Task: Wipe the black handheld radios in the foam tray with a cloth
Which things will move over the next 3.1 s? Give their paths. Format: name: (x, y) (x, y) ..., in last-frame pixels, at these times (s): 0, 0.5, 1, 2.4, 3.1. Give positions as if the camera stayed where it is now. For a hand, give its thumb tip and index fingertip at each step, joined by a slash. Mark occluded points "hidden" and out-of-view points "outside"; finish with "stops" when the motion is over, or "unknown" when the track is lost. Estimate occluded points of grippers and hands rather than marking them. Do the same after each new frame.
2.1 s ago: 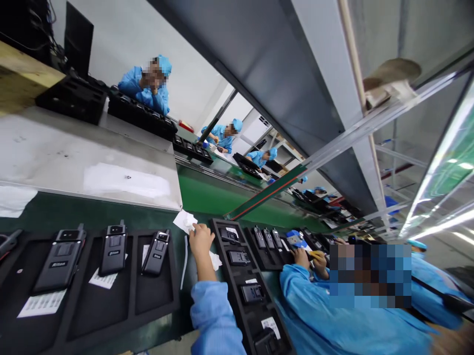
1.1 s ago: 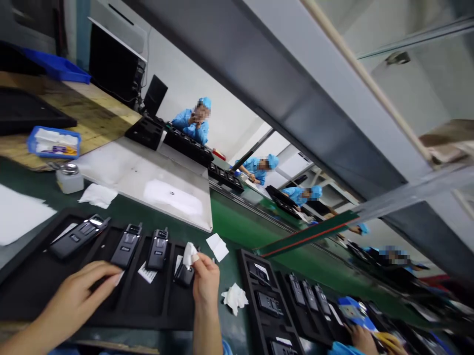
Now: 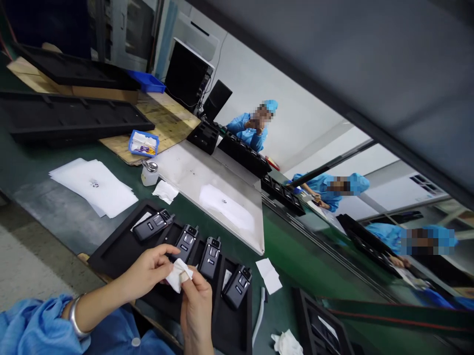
white wiping cloth: (179, 275) (176, 229) (164, 209) (210, 230) (221, 239)
left hand: (176, 265)/(180, 254) (141, 250)/(150, 239) (140, 253)/(155, 236) (168, 281)/(184, 264) (202, 308)/(208, 281)
right hand: (180, 272)/(177, 268) (180, 236)/(172, 230) (173, 218)/(161, 214) (217, 244)/(211, 232) (220, 251)/(218, 238)

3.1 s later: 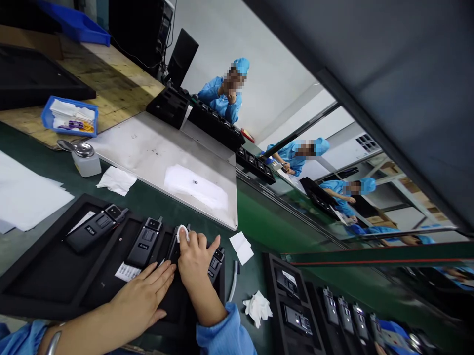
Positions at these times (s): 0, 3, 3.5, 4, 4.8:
white wiping cloth: (182, 233) (244, 251) stops
black handheld radio: (94, 229) (70, 244) (70, 245) (67, 248) (67, 248)
black handheld radio: (144, 243) (144, 243) (144, 243) (144, 243) (124, 233)
left hand: (168, 307)/(176, 276) (63, 229)/(82, 244) (56, 243)/(76, 245) (87, 284)/(85, 245) (128, 254)/(114, 215)

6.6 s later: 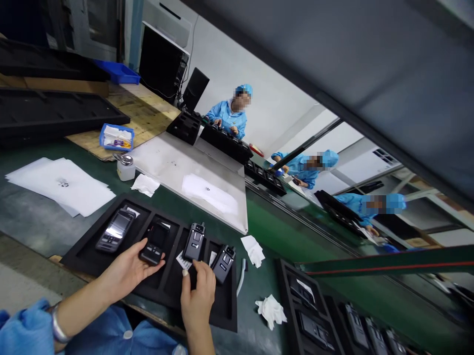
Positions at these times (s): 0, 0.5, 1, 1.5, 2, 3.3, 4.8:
black handheld radio: (194, 243) (191, 237) (175, 262) (157, 263) (156, 262) (196, 254) (194, 254)
black handheld radio: (223, 263) (223, 263) (223, 263) (223, 263) (223, 263) (223, 263) (204, 281)
white barcode label: (184, 261) (184, 261) (184, 261) (186, 255) (190, 248) hidden hidden
left hand: (148, 241)/(157, 242) (144, 274)/(144, 259) (169, 297)/(176, 263) (152, 291)/(160, 262) (151, 288)/(161, 262) (196, 263)/(193, 235) (201, 299)/(206, 276)
right hand: (190, 273)/(194, 261) (188, 243)/(206, 222) (166, 285)/(196, 247) (200, 248)/(197, 247) (199, 239)/(196, 240) (226, 300)/(221, 299) (198, 320)/(226, 271)

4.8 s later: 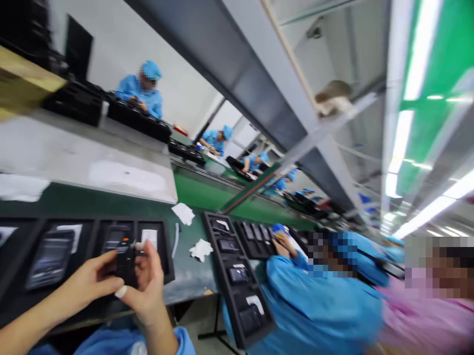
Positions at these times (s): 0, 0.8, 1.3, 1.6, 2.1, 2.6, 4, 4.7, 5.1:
crumpled white wiping cloth: (201, 249) (201, 249) (201, 249) (201, 249) (201, 249) (201, 249) (202, 247) (115, 270) (33, 279)
black handheld radio: (126, 262) (122, 280) (113, 272) (114, 270) (141, 254) (152, 246) stops
left hand: (121, 279)/(130, 258) (107, 299)/(119, 259) (104, 292)/(107, 256) (106, 293)/(108, 257) (147, 260)/(140, 252) (148, 257)/(149, 252) (110, 289)/(116, 276) (107, 259)/(102, 265) (5, 280)/(18, 281)
right hand: (115, 298)/(146, 243) (159, 239)/(153, 234) (157, 233)/(154, 233) (156, 227)/(153, 229) (145, 284)/(154, 259) unknown

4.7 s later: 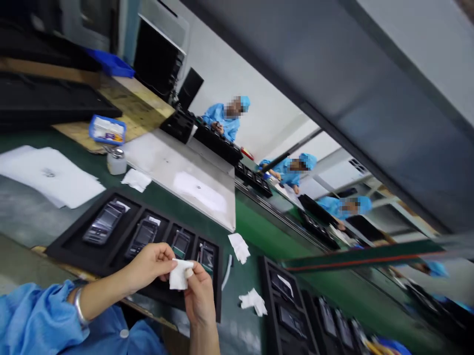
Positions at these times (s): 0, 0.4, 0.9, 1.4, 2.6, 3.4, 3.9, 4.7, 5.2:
crumpled white wiping cloth: (180, 274) (126, 247) (102, 205) (89, 226) (107, 204) (149, 226) (150, 234) (147, 222) (142, 226)
left hand: (183, 264)/(175, 264) (127, 243)/(130, 247) (93, 267)/(106, 247) (95, 263)/(105, 245) (92, 261)/(106, 245) (134, 286)/(144, 262) (133, 282)/(144, 261) (131, 280)/(144, 261) (130, 279)/(146, 260)
right hand: (187, 267)/(182, 266) (134, 254)/(127, 244) (117, 211)/(107, 209) (106, 221)/(95, 218) (117, 213)/(105, 213) (158, 227)/(148, 225) (155, 233)/(143, 233) (155, 229)/(141, 229) (153, 229)/(140, 228)

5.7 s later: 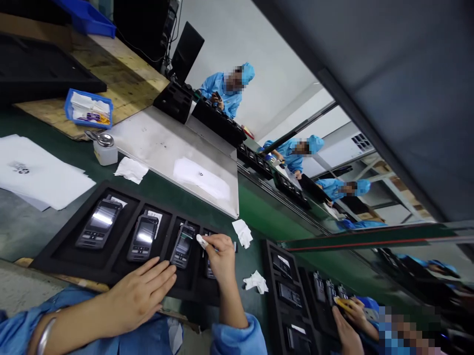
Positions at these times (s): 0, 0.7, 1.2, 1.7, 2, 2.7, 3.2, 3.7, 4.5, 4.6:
crumpled white wiping cloth: (201, 241) (189, 229) (181, 230) (190, 257) (185, 230) (191, 230) (190, 255) (192, 263) (217, 268) (223, 260)
left hand: (164, 299)/(178, 278) (180, 297)/(188, 271) (176, 293)/(188, 271) (180, 298)/(188, 271) (179, 299)/(188, 270) (178, 296)/(188, 272) (179, 298)/(188, 272) (177, 294)/(189, 277) (206, 297)/(218, 289) (204, 297)/(217, 289)
right hand: (206, 239)/(202, 238) (196, 235)/(186, 233) (191, 228)/(182, 228) (198, 254)/(187, 251) (193, 233)/(183, 231) (197, 232)/(188, 230) (198, 252)/(187, 249) (202, 262)/(192, 261) (225, 266)/(215, 265) (228, 258)/(220, 258)

